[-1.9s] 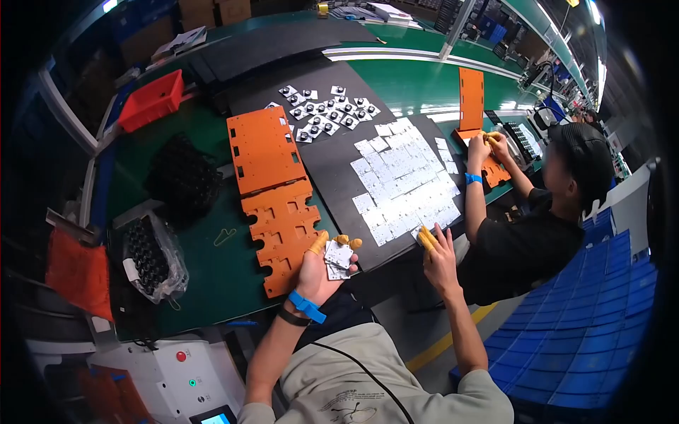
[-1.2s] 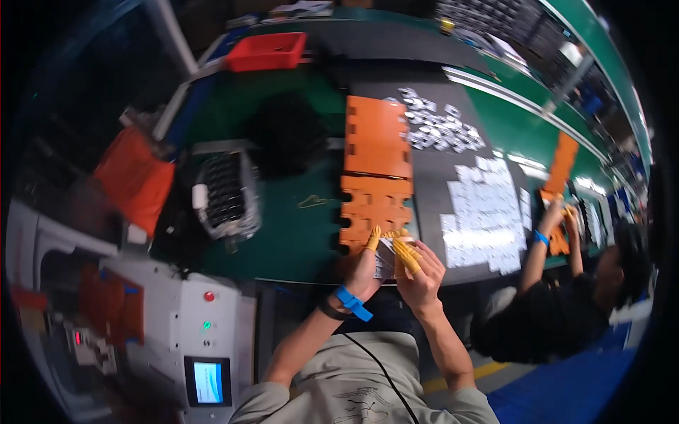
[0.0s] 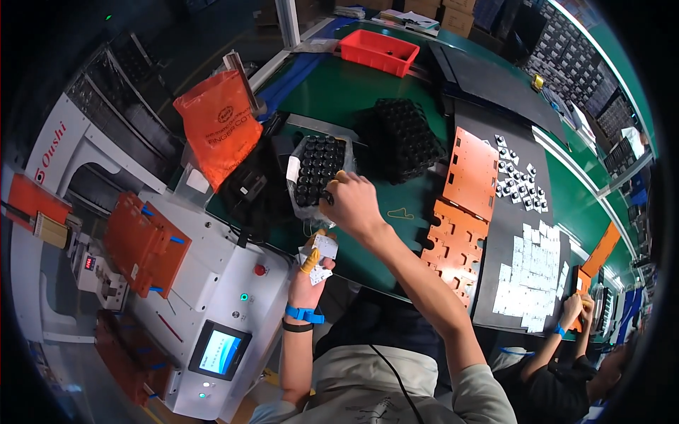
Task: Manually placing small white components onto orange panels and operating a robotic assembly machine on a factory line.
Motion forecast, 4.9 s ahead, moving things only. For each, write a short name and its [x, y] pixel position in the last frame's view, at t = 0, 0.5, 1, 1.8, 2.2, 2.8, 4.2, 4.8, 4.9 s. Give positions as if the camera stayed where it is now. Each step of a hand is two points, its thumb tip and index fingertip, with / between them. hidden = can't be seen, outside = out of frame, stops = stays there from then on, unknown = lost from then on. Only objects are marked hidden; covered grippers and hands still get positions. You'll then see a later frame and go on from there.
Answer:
stack of white plates: [317, 267] [326, 273] [346, 281] [405, 290] [396, 280] [378, 284] [314, 274] [334, 283] [336, 283]
white square plate: [325, 247] [349, 263] [374, 276] [486, 238] [471, 241] [478, 241] stops
white square plate: hidden hidden hidden hidden hidden hidden [330, 258] [358, 269] [362, 269]
small black lens: [328, 197] [357, 256] [380, 270] hidden hidden hidden hidden hidden hidden
small black lens: hidden hidden hidden hidden hidden hidden [346, 230] [364, 265] [368, 264]
left hand: [308, 249]/[319, 234] [349, 277]/[338, 240] [374, 288]/[362, 251] [406, 268]/[422, 277] [395, 255]/[413, 266] [376, 252]/[396, 253] [316, 265]/[323, 243] [368, 281]/[348, 250] [372, 281]/[350, 248]
right hand: [325, 203]/[335, 195] [365, 265]/[359, 248] [392, 279]/[387, 259] [490, 240]/[493, 243] [476, 242]/[478, 247] [390, 282]/[389, 254] [343, 235]/[344, 224] [376, 274]/[371, 257] [380, 273]/[373, 255]

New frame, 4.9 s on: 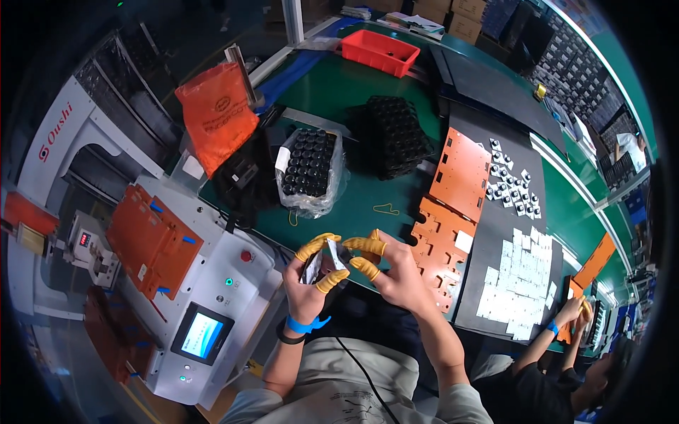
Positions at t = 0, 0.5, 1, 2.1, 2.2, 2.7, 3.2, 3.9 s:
stack of white plates: [312, 268] [325, 270] [362, 267] [316, 281] [310, 285] [301, 278] [304, 282] [313, 291]
white square plate: [335, 254] [349, 255] [462, 261] [456, 264] stops
white square plate: hidden hidden hidden hidden [317, 270] [306, 266] [320, 270] [342, 280]
small black lens: hidden hidden hidden hidden hidden [321, 214] [334, 271] [349, 280]
left hand: [347, 269]/[328, 236] [354, 266]/[341, 237] [377, 257]/[383, 250] [312, 257]/[335, 256] [305, 260]/[326, 257] [299, 265]/[316, 248] [332, 287]/[323, 248] [351, 288]/[332, 260]
right hand: [355, 262]/[349, 244] [368, 275]/[367, 259] [466, 263]/[465, 266] [333, 201]/[340, 196] [321, 177]/[327, 171] [316, 220]/[325, 211] [341, 277]/[336, 263] [357, 291]/[361, 276]

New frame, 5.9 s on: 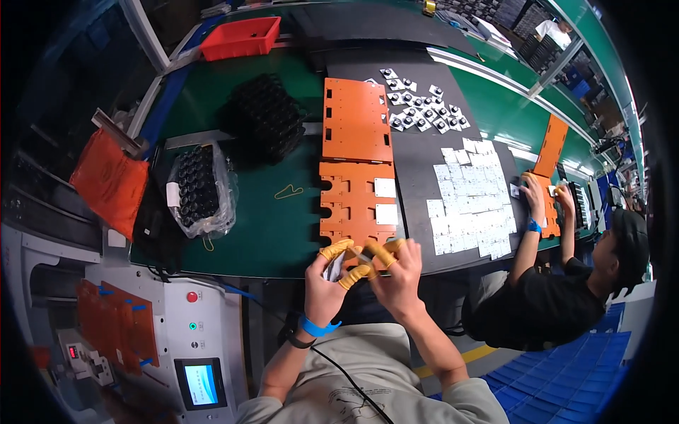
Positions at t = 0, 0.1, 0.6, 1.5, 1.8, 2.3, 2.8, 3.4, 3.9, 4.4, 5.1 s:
stack of white plates: [333, 269] [326, 265] [296, 262] [286, 272] [253, 284] [233, 298] [215, 308] [230, 332] [261, 278] [289, 257] [279, 265]
white square plate: [360, 255] [393, 237] [388, 244] stops
white square plate: hidden hidden hidden hidden hidden [229, 289] [223, 297] [246, 314] [284, 260] [319, 239] [335, 187]
small black lens: hidden hidden hidden hidden hidden [206, 179] [229, 289] [255, 307] hidden hidden hidden
left hand: [363, 267]/[346, 245] [355, 259]/[344, 239] [313, 252]/[312, 237] [282, 256]/[296, 246] [237, 267]/[254, 252] [218, 291]/[229, 266] [229, 314]/[217, 274] [275, 318]/[231, 298] [296, 262]/[272, 244] [300, 238]/[307, 239] [322, 183]/[317, 184]
right hand: [371, 261]/[373, 243] [397, 238]/[403, 231] [394, 243]/[398, 251] [394, 235]/[413, 241] [265, 221]/[269, 207] [206, 184]/[214, 174] [242, 296]/[227, 279] [273, 312]/[260, 297] [299, 279]/[298, 254] [313, 252]/[315, 240] [390, 244]/[390, 230]

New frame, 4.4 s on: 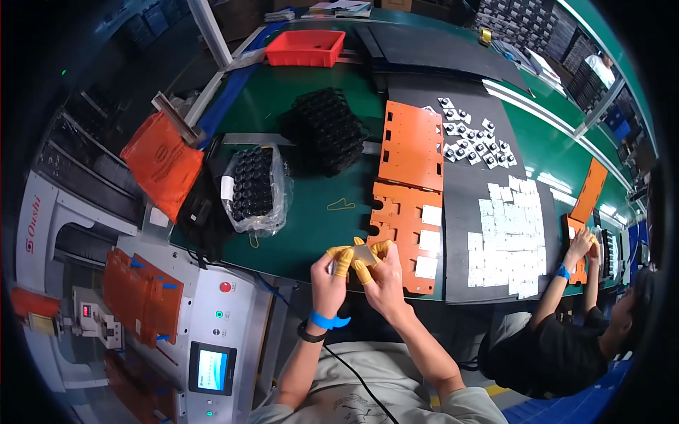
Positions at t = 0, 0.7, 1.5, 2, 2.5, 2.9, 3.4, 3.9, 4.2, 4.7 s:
stack of white plates: [332, 267] [321, 273] [309, 280] [259, 294] [255, 297] [242, 298] [253, 307] [271, 314] [277, 313] [312, 291]
white square plate: [364, 254] [385, 207] stops
white square plate: hidden hidden hidden [259, 279] [264, 283] [252, 280] [266, 288] [289, 286] [295, 289] [334, 275]
small black lens: hidden hidden hidden hidden hidden [255, 241] [274, 285] [298, 284] [305, 288] [335, 269]
left hand: [346, 251]/[351, 253] [372, 202]/[367, 202] [297, 249]/[323, 249] [246, 283]/[271, 272] [250, 291]/[272, 274] [256, 288]/[247, 266] [278, 294]/[257, 270] [303, 295]/[274, 272] [312, 297]/[285, 272] [330, 283]/[327, 255]
right hand: [356, 266]/[359, 255] [427, 270]/[430, 256] [318, 287]/[311, 262] [256, 208]/[259, 196] [262, 179]/[272, 170] [254, 252]/[257, 245] [285, 290]/[273, 269] [314, 293]/[300, 272] [320, 300]/[308, 276] [344, 280]/[340, 260]

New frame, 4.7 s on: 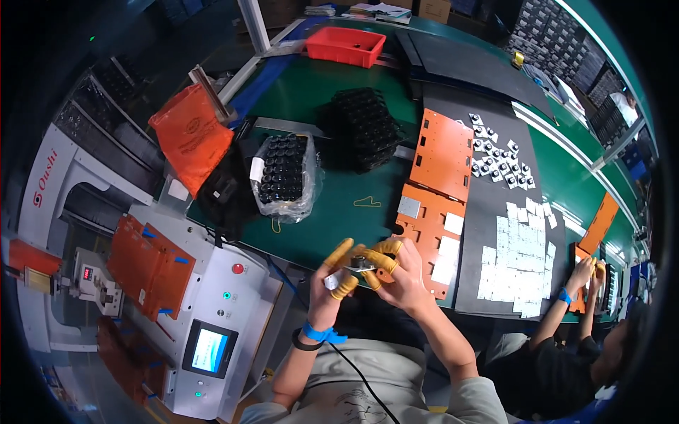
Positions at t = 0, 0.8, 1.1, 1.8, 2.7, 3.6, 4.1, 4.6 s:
white square plate: [360, 267] [402, 232] stops
white square plate: hidden hidden hidden [342, 277] [277, 269] [273, 277] [289, 271] [354, 275]
small black lens: hidden hidden hidden hidden [284, 167] [279, 281] [293, 273] hidden
left hand: [354, 275]/[352, 248] [398, 231]/[386, 231] [396, 229]/[387, 229] [337, 244]/[355, 237] [271, 279]/[271, 249] [294, 295]/[258, 258] [302, 286]/[285, 250] [363, 287]/[344, 249]
right hand: [367, 273]/[368, 253] [427, 278]/[431, 261] [399, 281]/[402, 265] [351, 284]/[348, 256] [283, 167]/[288, 159] [287, 289]/[281, 267] [306, 289]/[304, 267] [363, 280]/[356, 259]

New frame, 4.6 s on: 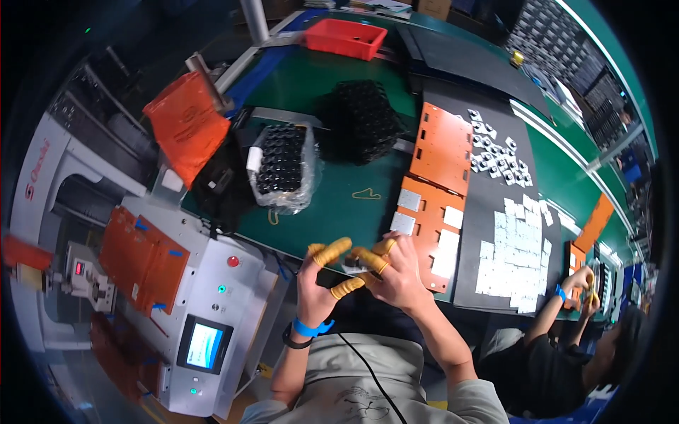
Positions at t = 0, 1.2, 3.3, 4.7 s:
orange hinged jig: [437, 189] [436, 187] [174, 208] [128, 260]
orange hinged jig: [144, 260] [144, 260] [154, 344] [219, 388]
white square plate: [354, 267] [394, 250] hidden hidden
left hand: [364, 280]/[344, 241] [395, 282]/[376, 255] [178, 391]/[167, 380] outside/[230, 410]
right hand: [363, 273]/[358, 251] [469, 146]/[466, 149] [221, 212]/[212, 200] [158, 275]/[160, 280]

